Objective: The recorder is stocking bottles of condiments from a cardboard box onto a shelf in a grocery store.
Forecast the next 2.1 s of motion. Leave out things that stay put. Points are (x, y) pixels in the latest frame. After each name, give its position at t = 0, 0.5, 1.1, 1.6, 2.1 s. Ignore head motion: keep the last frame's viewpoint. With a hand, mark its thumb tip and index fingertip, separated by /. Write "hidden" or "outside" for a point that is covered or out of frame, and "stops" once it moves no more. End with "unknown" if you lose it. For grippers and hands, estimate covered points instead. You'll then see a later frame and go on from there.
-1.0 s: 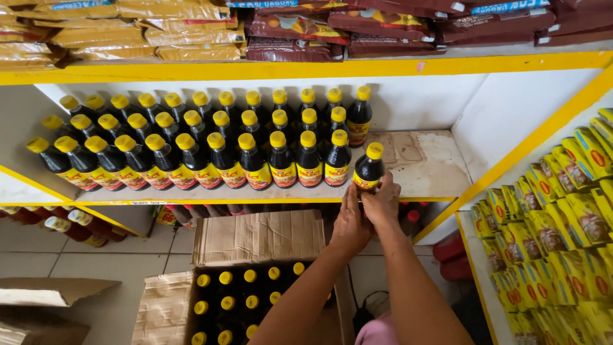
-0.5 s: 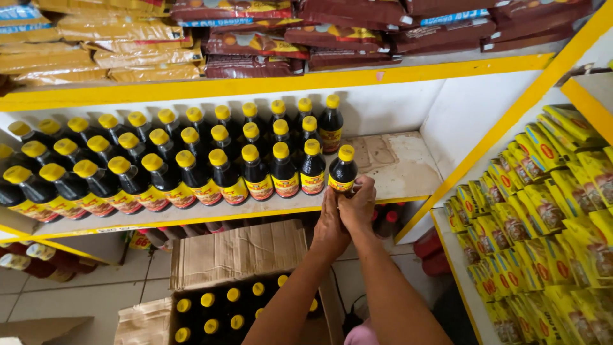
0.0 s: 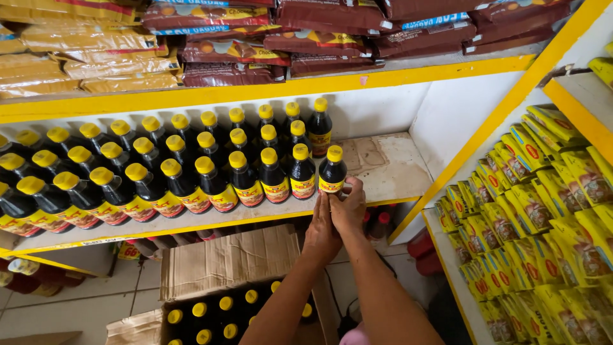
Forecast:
dark sauce bottle with yellow cap: (332, 172) (330, 168) (326, 158) (326, 150) (326, 146)
left hand: (346, 225)/(320, 192) (342, 221)/(325, 190) (335, 214)/(324, 182) (337, 207)/(327, 175) (334, 204)/(330, 177)
right hand: (328, 192)/(348, 180) (334, 190)/(346, 182) (331, 185)/(337, 175) (334, 183)/(334, 167) (333, 180)/(331, 164)

